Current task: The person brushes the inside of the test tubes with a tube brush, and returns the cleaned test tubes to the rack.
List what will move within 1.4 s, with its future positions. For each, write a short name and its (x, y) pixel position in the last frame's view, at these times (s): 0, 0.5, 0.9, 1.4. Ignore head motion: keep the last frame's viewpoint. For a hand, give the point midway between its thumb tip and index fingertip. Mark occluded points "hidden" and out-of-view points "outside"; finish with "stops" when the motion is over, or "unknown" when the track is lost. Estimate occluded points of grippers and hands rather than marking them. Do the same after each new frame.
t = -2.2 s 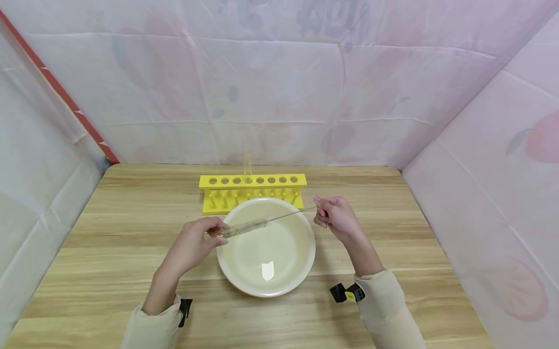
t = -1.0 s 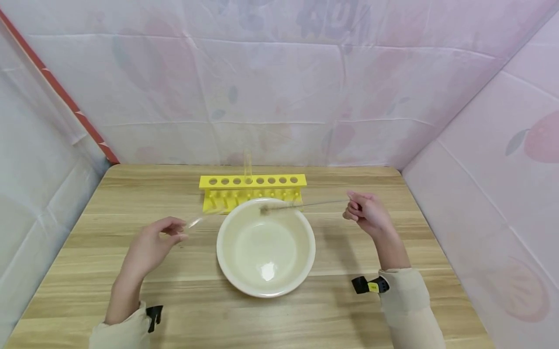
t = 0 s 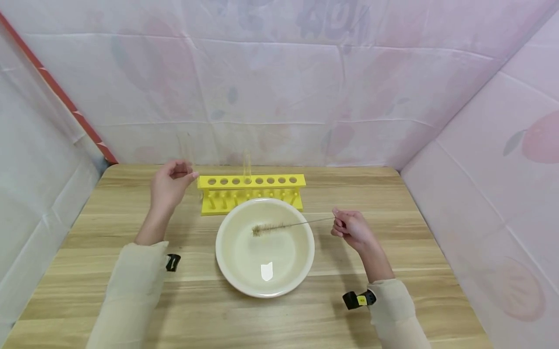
clear glass test tube: (191, 166) (197, 151) (201, 152) (205, 167)
left hand: (199, 169) (207, 154) (210, 154) (213, 165)

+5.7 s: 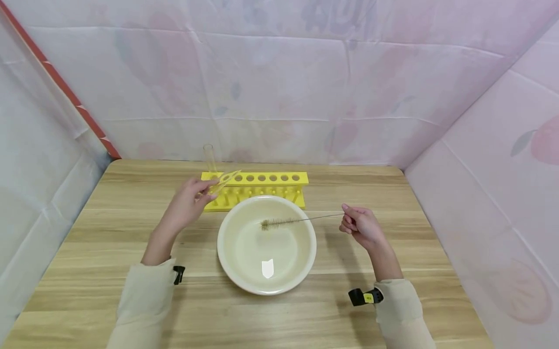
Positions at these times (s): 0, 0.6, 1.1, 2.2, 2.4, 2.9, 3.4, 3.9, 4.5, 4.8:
wire test tube brush: (307, 219) (307, 216) (308, 209) (300, 206) (300, 206) (300, 207) (300, 208) (294, 208) (292, 207) (291, 204)
clear glass test tube: (217, 187) (203, 212) (202, 212) (210, 213) (212, 214) (215, 215) (219, 217) (225, 219) (225, 215) (226, 211)
left hand: (222, 190) (207, 215) (209, 216) (220, 217) (222, 218) (224, 219) (225, 223) (232, 222) (227, 221) (229, 216)
right hand: (358, 216) (360, 214) (361, 209) (354, 204) (354, 205) (352, 206) (352, 204) (346, 205) (342, 203) (340, 200)

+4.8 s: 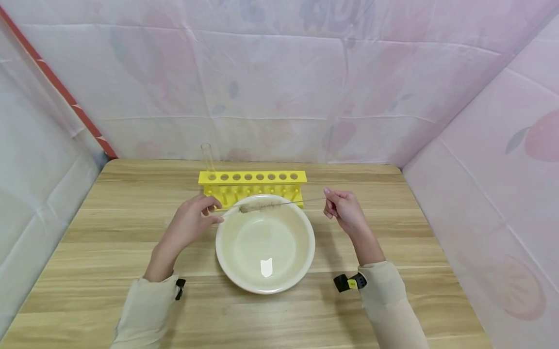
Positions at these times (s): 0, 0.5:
wire test tube brush: (289, 203) (271, 202)
left hand: (227, 216) (240, 212)
right hand: (339, 199) (325, 198)

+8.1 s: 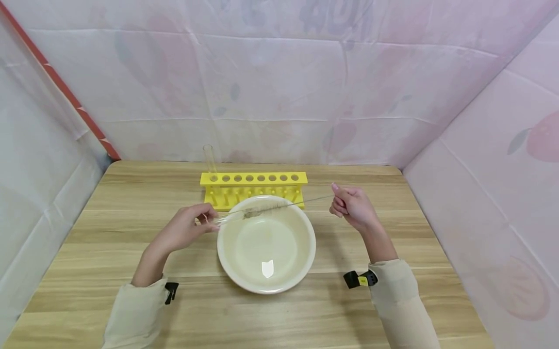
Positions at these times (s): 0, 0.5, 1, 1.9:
wire test tube brush: (293, 204) (315, 198) (302, 205) (295, 208)
clear glass test tube: (227, 217) (208, 216) (222, 216) (230, 216)
left hand: (223, 227) (205, 224) (219, 224) (226, 224)
right hand: (350, 197) (370, 197) (358, 202) (351, 201)

